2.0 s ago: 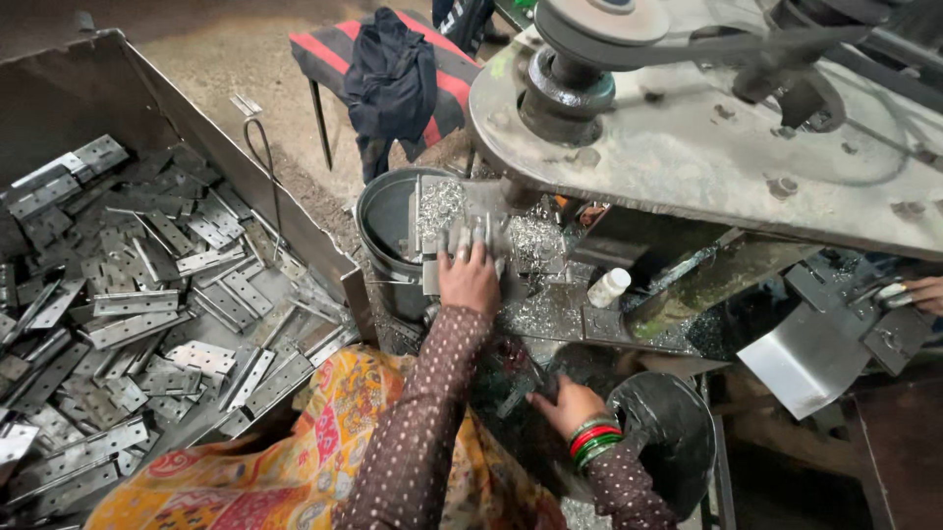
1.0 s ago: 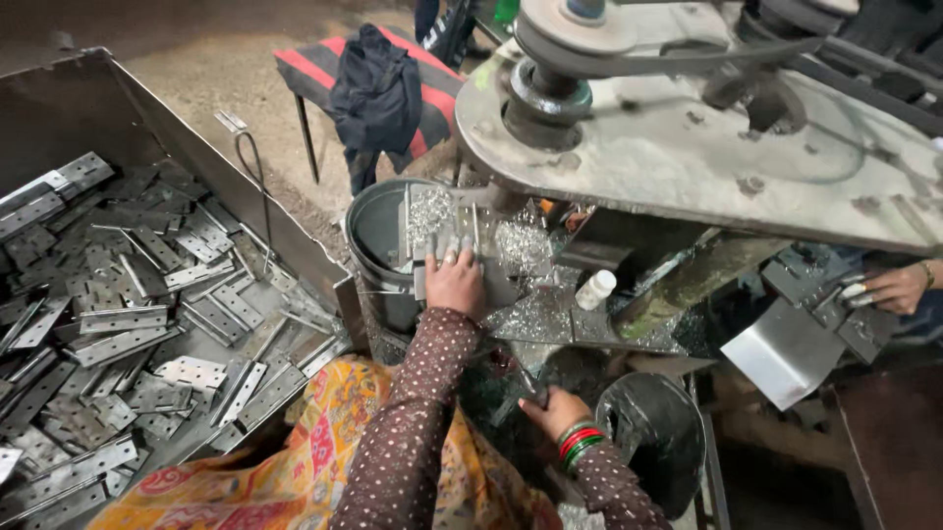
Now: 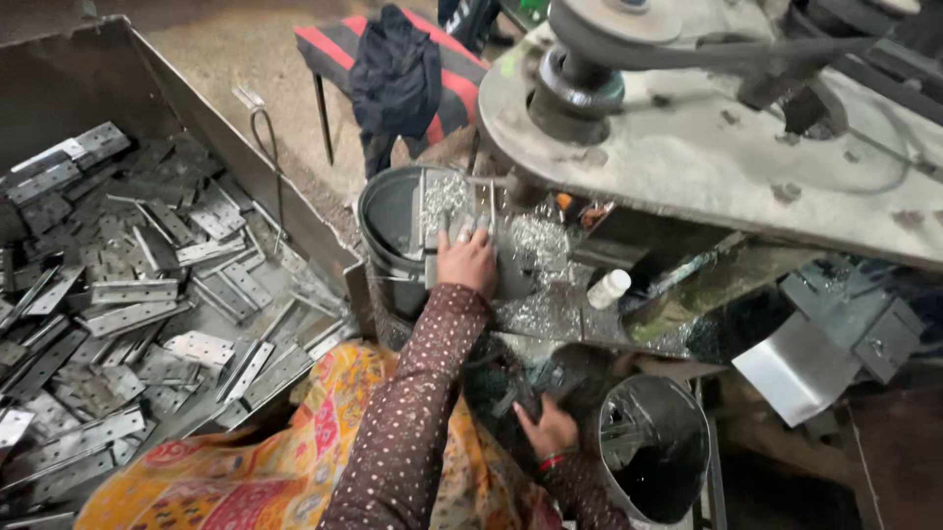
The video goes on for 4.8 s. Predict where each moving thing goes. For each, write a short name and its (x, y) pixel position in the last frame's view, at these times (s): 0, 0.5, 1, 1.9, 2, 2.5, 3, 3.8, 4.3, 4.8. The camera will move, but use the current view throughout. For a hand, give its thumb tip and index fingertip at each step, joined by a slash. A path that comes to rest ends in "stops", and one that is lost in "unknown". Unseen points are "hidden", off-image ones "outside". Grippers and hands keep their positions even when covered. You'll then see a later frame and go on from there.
steel hinge: hidden hidden hidden (489, 278) (497, 274) (491, 261) (491, 261) (493, 243) (493, 231) (491, 222)
metal drill press lever: (526, 397) (556, 384) (558, 393) (540, 389) (540, 392) (538, 394) (535, 387) (524, 406) (534, 399) (538, 394)
left hand: (489, 255)/(488, 254) (297, 339)/(282, 319) (224, 318)/(210, 313) (484, 326)/(490, 301) (512, 330)/(510, 307) (495, 302)/(492, 282) (498, 307)/(494, 287) (495, 286)/(490, 277) (492, 267)/(490, 256) (487, 266)/(489, 256)
right hand: (517, 408)/(540, 403) (549, 399)/(574, 384) (551, 411)/(571, 400) (528, 407)/(557, 395) (530, 407)/(561, 393) (529, 408)/(559, 388) (527, 406)/(554, 399) (514, 418)/(539, 413) (523, 414)/(548, 411) (524, 413)/(545, 406)

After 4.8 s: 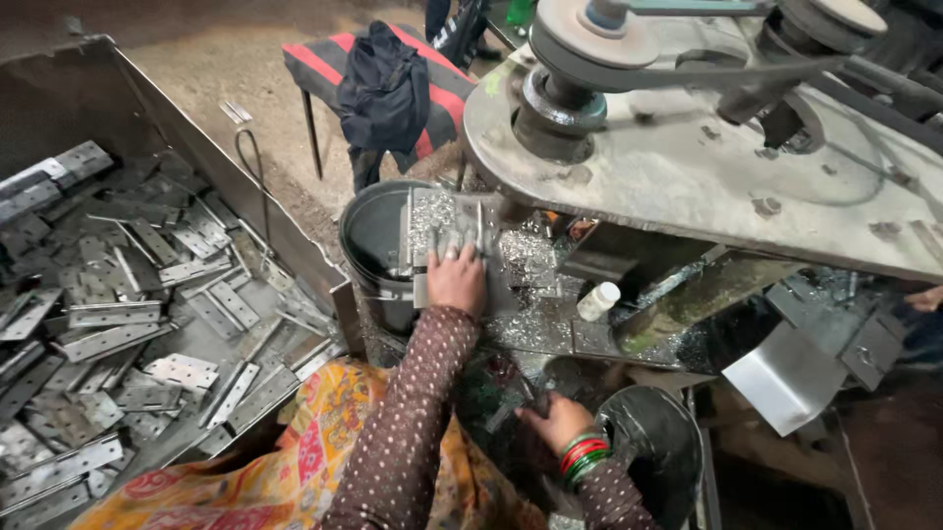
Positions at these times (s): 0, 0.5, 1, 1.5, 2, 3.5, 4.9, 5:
steel hinge: (477, 228) (479, 232) (474, 280) (466, 278) (478, 259) (477, 231) stops
metal drill press lever: (535, 397) (536, 400) (534, 397) (535, 399) (523, 411) (537, 390) (555, 405) (553, 403)
left hand: (476, 272)/(478, 262) (485, 271)/(486, 268) (497, 320)/(496, 306) (491, 313)/(468, 292) (483, 301)/(477, 282) (474, 275)/(474, 264) (226, 333)/(203, 337) (219, 331)/(193, 328)
right hand: (521, 418)/(542, 409) (524, 415)/(551, 417) (518, 411)/(547, 396) (522, 412)/(544, 405) (513, 424)/(535, 421) (525, 411)/(546, 408) (541, 423)/(561, 418) (544, 420)/(564, 418)

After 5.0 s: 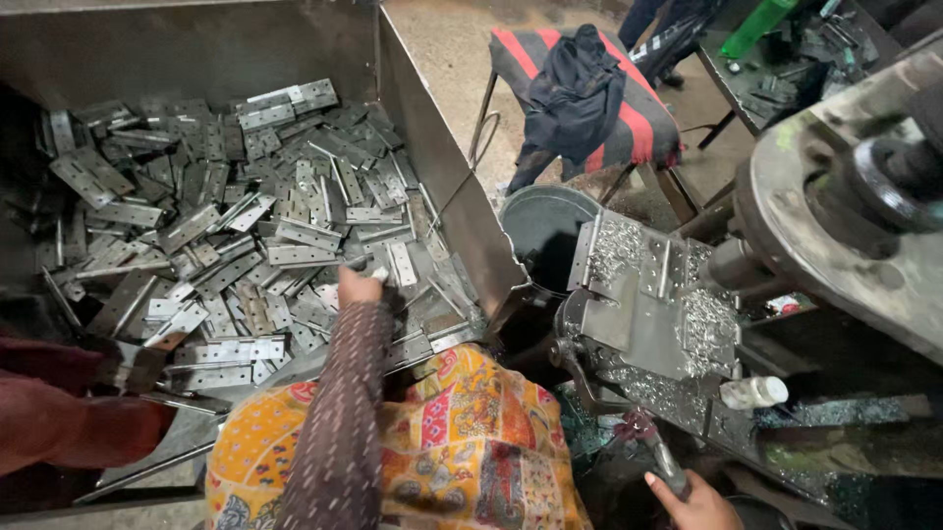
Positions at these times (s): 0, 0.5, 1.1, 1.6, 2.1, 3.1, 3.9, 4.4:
steel hinge: (392, 264) (524, 276) (532, 300) (577, 323) (672, 348) (672, 308) (683, 285) (682, 277)
metal drill press lever: (666, 465) (663, 456) (662, 458) (662, 456) (670, 455) (669, 454) (639, 460) (645, 461)
left hand: (376, 272)/(355, 261) (483, 293)/(470, 252) (489, 307)/(477, 273) (521, 341)/(503, 298) (631, 385)/(615, 353) (659, 357)/(655, 328) (664, 327)/(657, 311) (666, 313)/(661, 299)
right hand: (653, 479)/(671, 485) (650, 470)/(671, 476) (649, 468)/(677, 466) (649, 466)/(680, 463) (656, 468)/(687, 462) (654, 467)/(685, 464) (628, 470)/(645, 479) (630, 470)/(649, 476)

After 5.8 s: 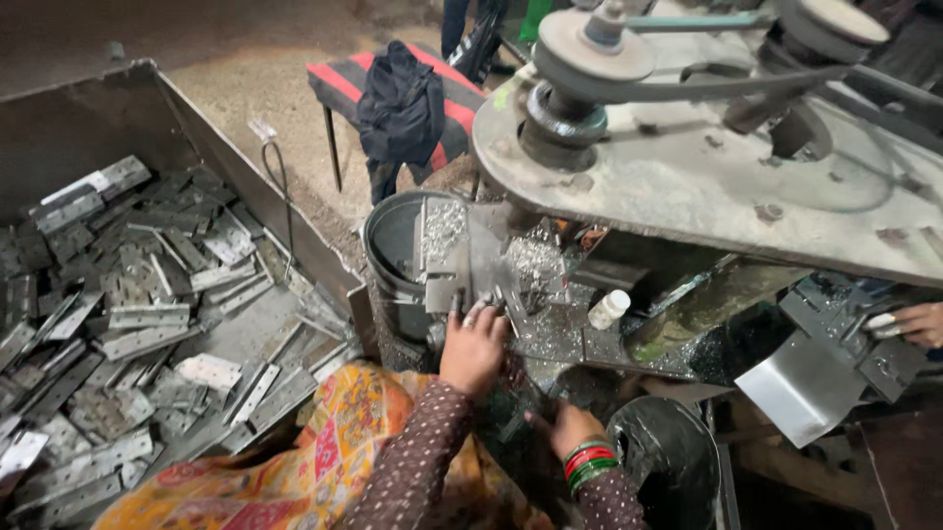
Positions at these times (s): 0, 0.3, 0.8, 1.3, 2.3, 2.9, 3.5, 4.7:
steel hinge: (494, 299) (487, 265) (494, 288) (497, 271) (490, 261) (493, 248) (487, 235) (489, 235)
metal drill press lever: (538, 402) (540, 401) (546, 404) (541, 417) (544, 400) (545, 409) (542, 407) (557, 404)
left hand: (500, 339)/(502, 317) (506, 280)/(505, 267) (502, 331)/(494, 313) (500, 292)/(494, 275) (497, 293)/(489, 281) (495, 276)/(491, 265) (493, 278)/(491, 271) (261, 378)/(261, 377)

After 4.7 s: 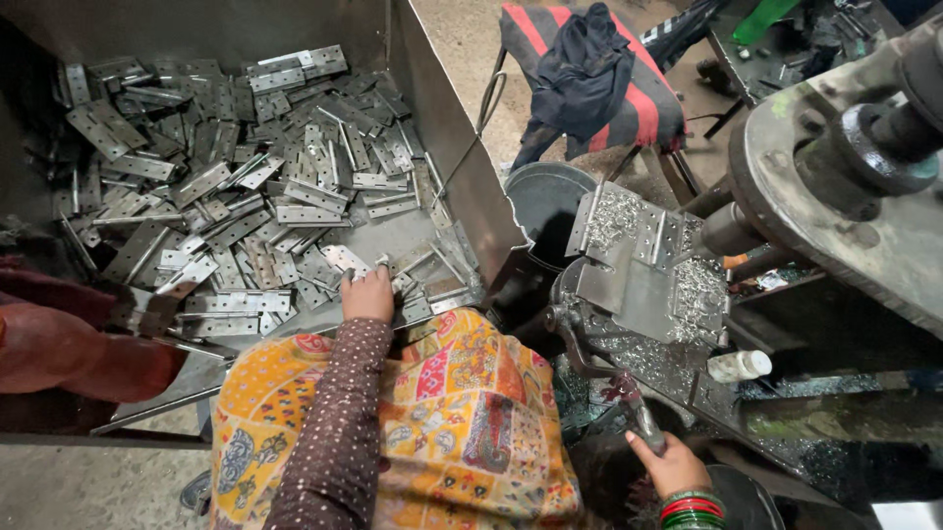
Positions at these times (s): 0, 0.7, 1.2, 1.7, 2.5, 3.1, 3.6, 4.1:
steel hinge: hidden hidden (389, 290) (391, 283) (648, 291) (646, 274) (649, 263) (656, 256)
metal drill press lever: (645, 423) (644, 422) (643, 423) (645, 421) (636, 421) (624, 427) (631, 420) (636, 420)
left hand: (383, 280)/(382, 278) (377, 303)/(372, 284) (394, 307)/(394, 295) (405, 306)/(399, 298) (640, 343)/(648, 323) (634, 317)/(632, 302) (641, 300)/(641, 288) (635, 308)/(637, 294)
right hand: (632, 435)/(651, 441) (631, 433)/(650, 440) (630, 432)/(649, 439) (631, 431)/(651, 437) (619, 429)/(649, 439) (609, 434)/(630, 440) (616, 433)/(633, 440) (618, 426)/(635, 433)

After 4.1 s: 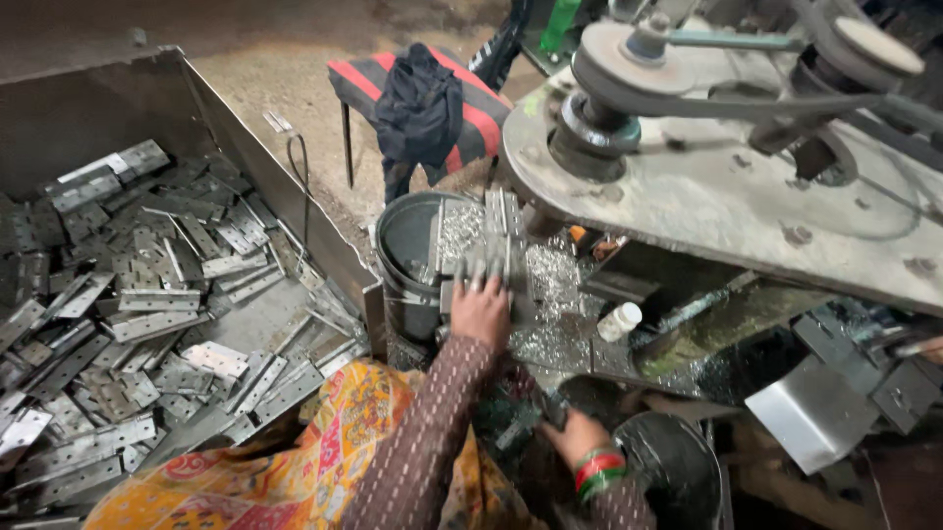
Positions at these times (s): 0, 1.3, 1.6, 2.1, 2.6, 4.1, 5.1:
steel hinge: (504, 259) (505, 295) (535, 325) (505, 296) (504, 287) (502, 265) (499, 250)
metal drill press lever: (551, 411) (545, 419) (546, 414) (545, 415) (546, 412) (544, 421) (537, 424)
left hand: (502, 311)/(501, 298) (503, 357)/(510, 318) (518, 337)/(521, 325) (509, 304)/(488, 279) (503, 329)/(497, 312) (499, 309)/(499, 296) (505, 290)/(506, 290)

